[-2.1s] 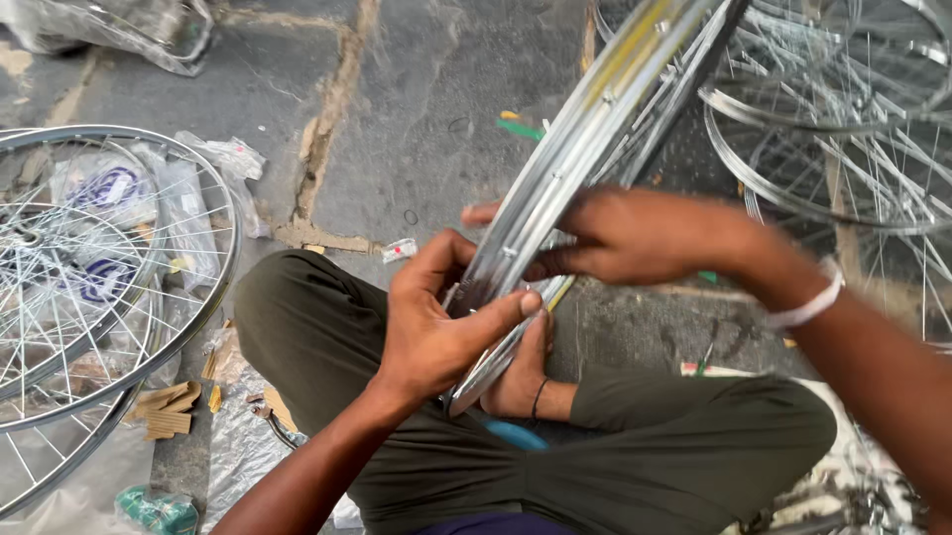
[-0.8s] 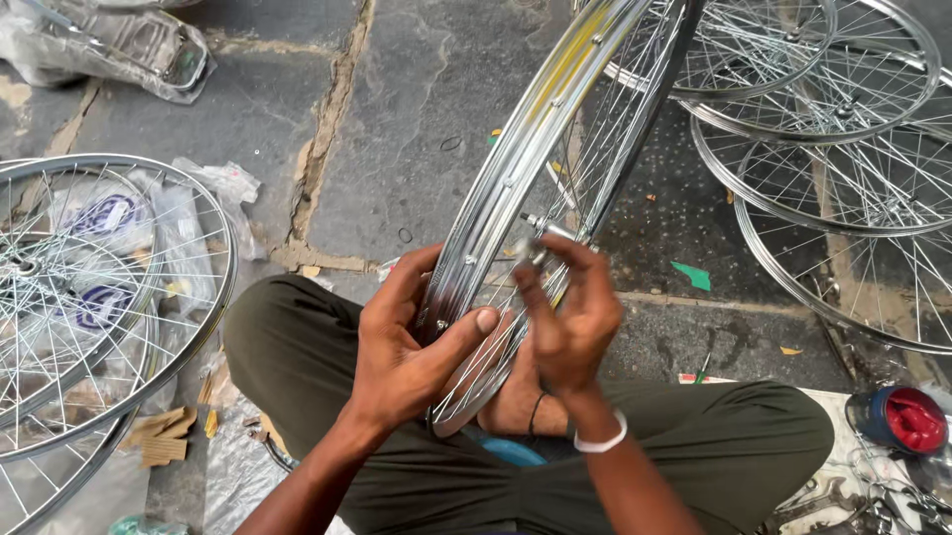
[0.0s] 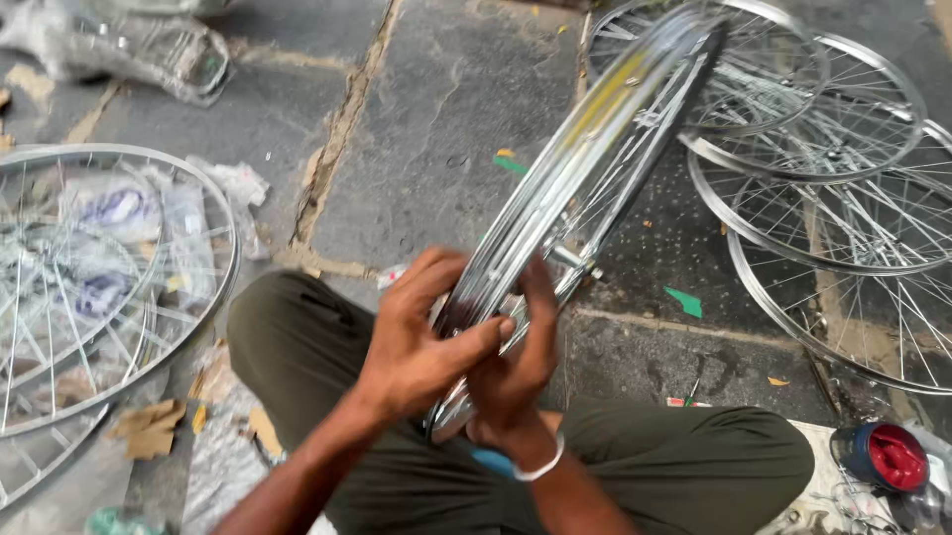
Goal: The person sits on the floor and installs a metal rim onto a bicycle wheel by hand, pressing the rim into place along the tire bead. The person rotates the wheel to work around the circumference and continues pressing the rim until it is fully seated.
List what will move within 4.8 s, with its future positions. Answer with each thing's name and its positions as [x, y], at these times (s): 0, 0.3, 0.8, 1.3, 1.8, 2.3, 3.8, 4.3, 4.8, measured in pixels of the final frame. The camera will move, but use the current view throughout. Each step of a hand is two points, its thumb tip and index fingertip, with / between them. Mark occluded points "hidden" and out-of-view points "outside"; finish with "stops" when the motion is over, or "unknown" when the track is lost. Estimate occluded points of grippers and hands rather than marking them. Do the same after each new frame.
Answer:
silver spoked bicycle wheel with yellow mark: [573, 223] [581, 226] [585, 218] [594, 214] [577, 221] [571, 229] [574, 223] [584, 215] [590, 213]
small metal spoke key: [513, 309] [551, 300] [546, 305] [557, 306] [553, 292] [522, 305] [564, 308] [558, 273] [567, 263]
left hand: [507, 321]/[493, 260] [528, 340]/[507, 259] [528, 329]/[506, 280] [525, 345]/[505, 280] [528, 335]/[507, 257] [514, 316]/[490, 271] [499, 356]/[477, 300] [509, 316]/[486, 275] [515, 308]/[488, 267]
right hand: [490, 319]/[522, 277] [537, 305]/[532, 245] [516, 285]/[531, 249] [522, 291]/[546, 255] [537, 298]/[547, 246] [515, 283]/[518, 263] [567, 319]/[575, 306] [553, 289]/[573, 266] [566, 278]/[587, 256]

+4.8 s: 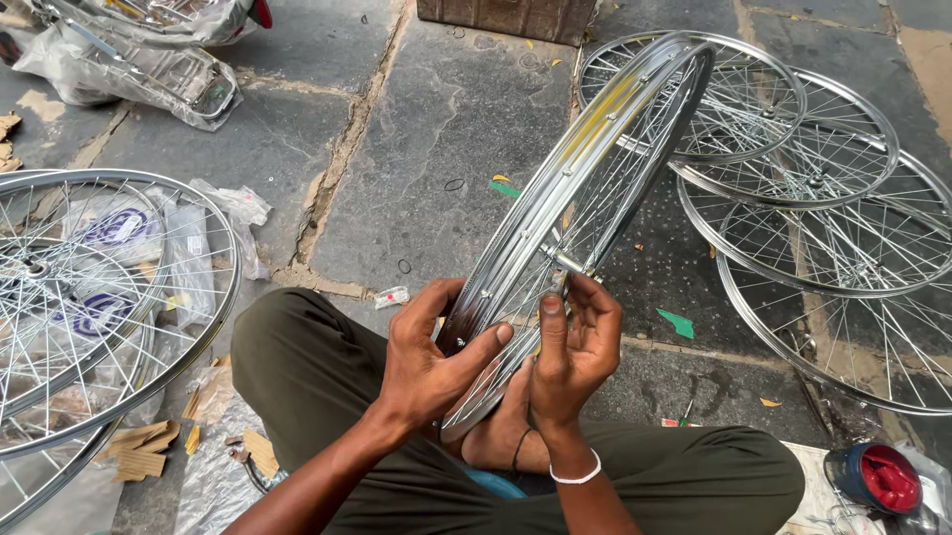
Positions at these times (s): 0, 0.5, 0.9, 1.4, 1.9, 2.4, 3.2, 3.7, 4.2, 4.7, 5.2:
silver spoked bicycle wheel with yellow mark: [574, 238] [572, 246] [569, 247] [571, 245] [578, 247] [570, 230] [584, 232] [556, 239] [552, 244] [568, 251] [557, 248]
small metal spoke key: [555, 285] [541, 285] [519, 313] [528, 323] [521, 339] [533, 315] [523, 324] [539, 275] [501, 316] [510, 332] [500, 323]
left hand: [506, 327]/[480, 289] [521, 328]/[492, 272] [499, 349]/[475, 317] [500, 353]/[478, 313] [501, 365]/[475, 303] [501, 339]/[472, 318] [505, 340]/[477, 293] [509, 291]/[485, 236] [485, 344]/[457, 297] [490, 344]/[462, 302] [494, 341]/[464, 290]
right hand: [554, 299]/[574, 278] [536, 297]/[545, 280] [509, 328]/[478, 302] [499, 330]/[486, 294] [489, 337]/[515, 295] [503, 318]/[509, 286] [483, 311]/[514, 295] [539, 294]/[566, 269] [487, 327]/[462, 284] [484, 321]/[500, 286] [459, 322]/[500, 304]

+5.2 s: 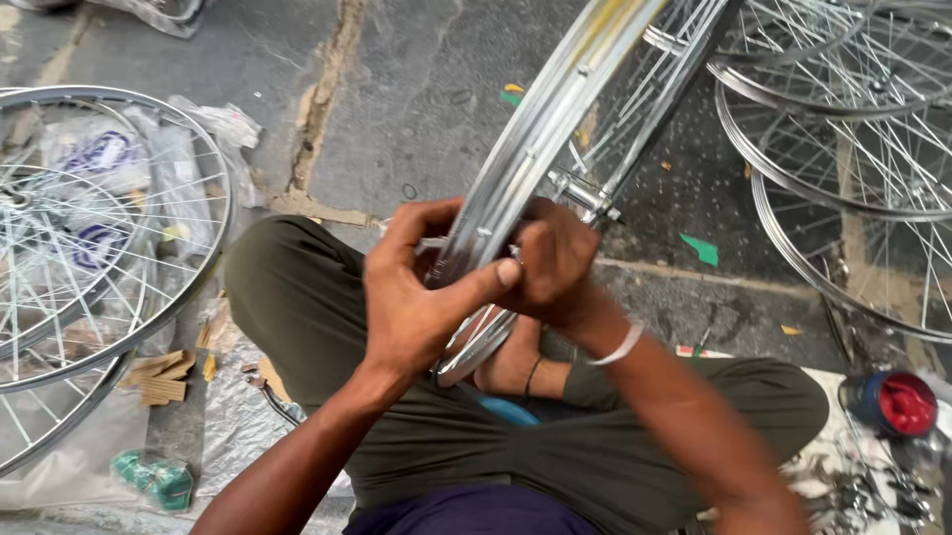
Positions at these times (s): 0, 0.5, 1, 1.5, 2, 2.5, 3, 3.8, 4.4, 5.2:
silver spoked bicycle wheel with yellow mark: [583, 163] [586, 158] [558, 181] [582, 157] [586, 174] [595, 160] [591, 171] [581, 170] [583, 157] [591, 158]
small metal spoke key: [513, 253] [545, 244] [531, 255] [516, 268] [516, 262] [513, 251] [513, 247] [511, 243] [509, 223] hidden
left hand: [506, 274]/[472, 215] [512, 273]/[472, 251] [524, 223]/[479, 149] [499, 289]/[471, 242] [486, 265]/[484, 238] [460, 215]/[463, 224] [486, 222]/[493, 237] [469, 218]/[467, 225] [462, 230]/[449, 265] [440, 266]/[462, 266]
right hand: [467, 252]/[513, 231] [518, 255]/[516, 220] [509, 262]/[531, 227] [506, 288]/[485, 233] [479, 260]/[502, 222] [488, 235]/[508, 224] [490, 252]/[506, 239] [492, 223]/[506, 219] [497, 243]/[512, 212] [465, 286]/[474, 259]

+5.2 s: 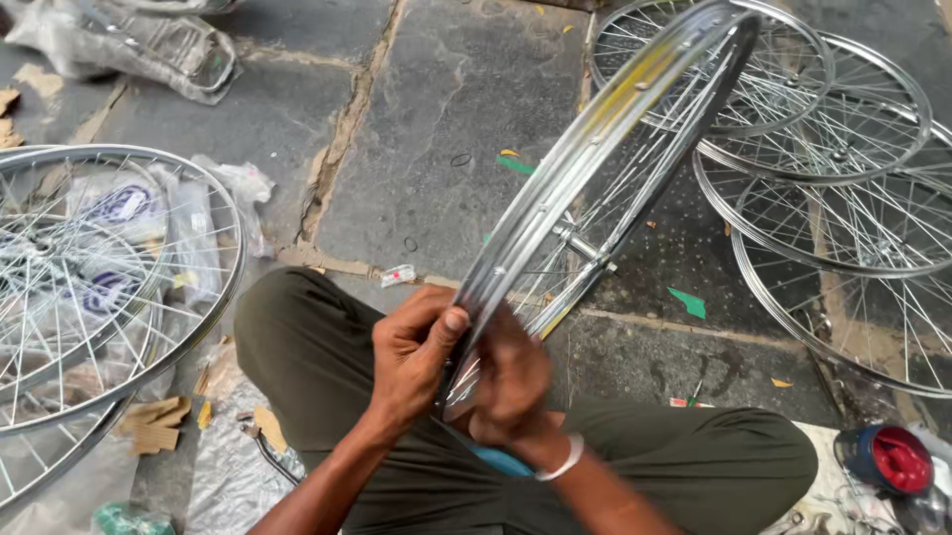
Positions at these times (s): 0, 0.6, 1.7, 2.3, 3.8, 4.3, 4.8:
small metal spoke key: hidden hidden [479, 328] hidden [509, 316] hidden hidden
left hand: [452, 316]/[472, 316] [459, 316]/[461, 306] [458, 304]/[458, 311] [465, 321]/[466, 314] [467, 299]/[465, 288] [464, 288]/[462, 278] [471, 300]/[472, 299]
right hand: [474, 336]/[484, 310] [480, 329]/[483, 295] [479, 347]/[475, 309] [479, 315]/[487, 306] [485, 295]/[498, 283] [482, 286]/[494, 278] [488, 301]/[487, 276]

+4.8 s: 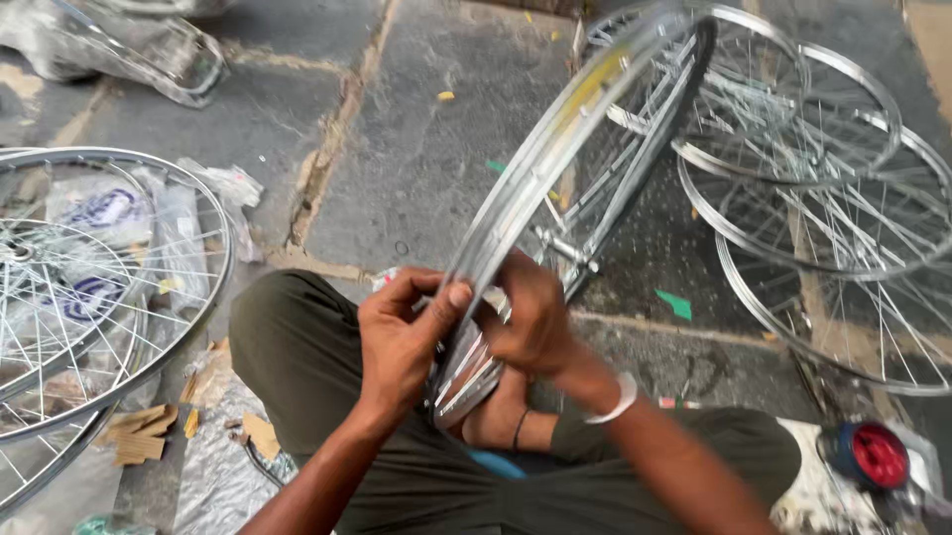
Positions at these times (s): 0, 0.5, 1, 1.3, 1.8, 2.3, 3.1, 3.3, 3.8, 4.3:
silver spoked bicycle wheel with yellow mark: [567, 226] [571, 229] [569, 221] [575, 225] [555, 236] [563, 232] [574, 226] [574, 228] [583, 211] [576, 200]
small metal spoke key: hidden hidden hidden [498, 313] [489, 327] [479, 343] [500, 316] hidden hidden hidden
left hand: [460, 297]/[460, 296] [435, 292]/[468, 280] [467, 302]/[465, 294] [466, 302]/[461, 289] [522, 148]/[506, 212] [451, 317]/[441, 318] [459, 319]/[456, 310] [456, 322]/[462, 317] [455, 310]/[456, 305] [443, 283]/[437, 284]
right hand: [476, 298]/[474, 274] [498, 309]/[526, 281] [484, 320]/[474, 282] [472, 296]/[486, 284] [531, 300]/[551, 284] [475, 339]/[464, 295] [461, 338]/[472, 316] [465, 338]/[474, 314] [469, 344]/[477, 311] [461, 301]/[465, 277]

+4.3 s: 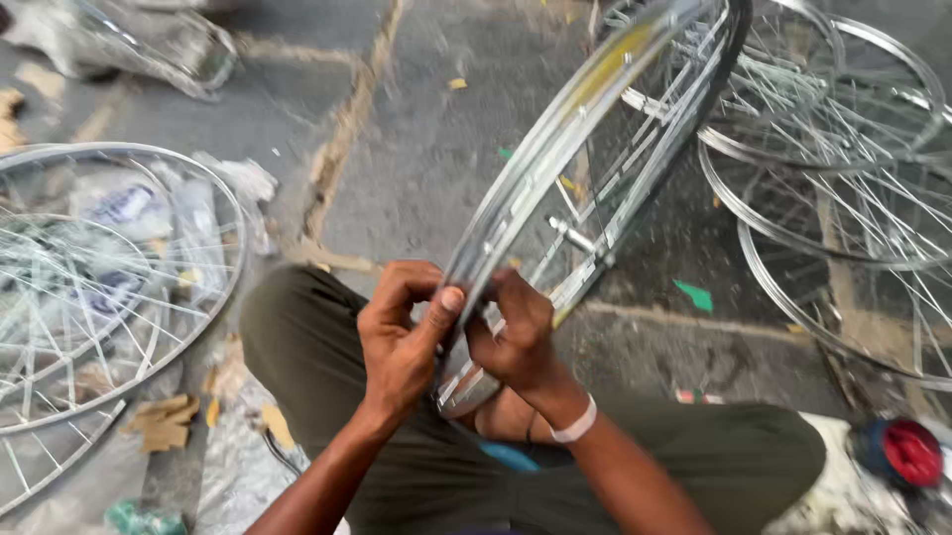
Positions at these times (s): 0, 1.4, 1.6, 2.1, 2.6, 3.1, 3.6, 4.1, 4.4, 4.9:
silver spoked bicycle wheel with yellow mark: [588, 205] [571, 234] [583, 225] [583, 220] [584, 214] [578, 217] [583, 226] [572, 240] [575, 234] [545, 240]
small metal spoke key: hidden [480, 330] [484, 316] [495, 300] [481, 293] [473, 295] hidden hidden hidden [485, 289]
left hand: [452, 293]/[447, 293] [457, 314]/[468, 317] [462, 312]/[455, 310] [461, 290]/[459, 296] [448, 289]/[438, 311] [442, 286]/[437, 292] [457, 299]/[454, 297] [475, 306]/[479, 301] [469, 296]/[462, 289] [467, 236]/[457, 276]
right hand: [473, 308]/[476, 284] [478, 338]/[490, 307] [485, 342]/[479, 305] [499, 305]/[507, 282] [478, 305]/[478, 275] [473, 310]/[475, 285] [482, 317]/[464, 276] [494, 324]/[508, 290] [488, 297]/[496, 281] [491, 304]/[494, 281]

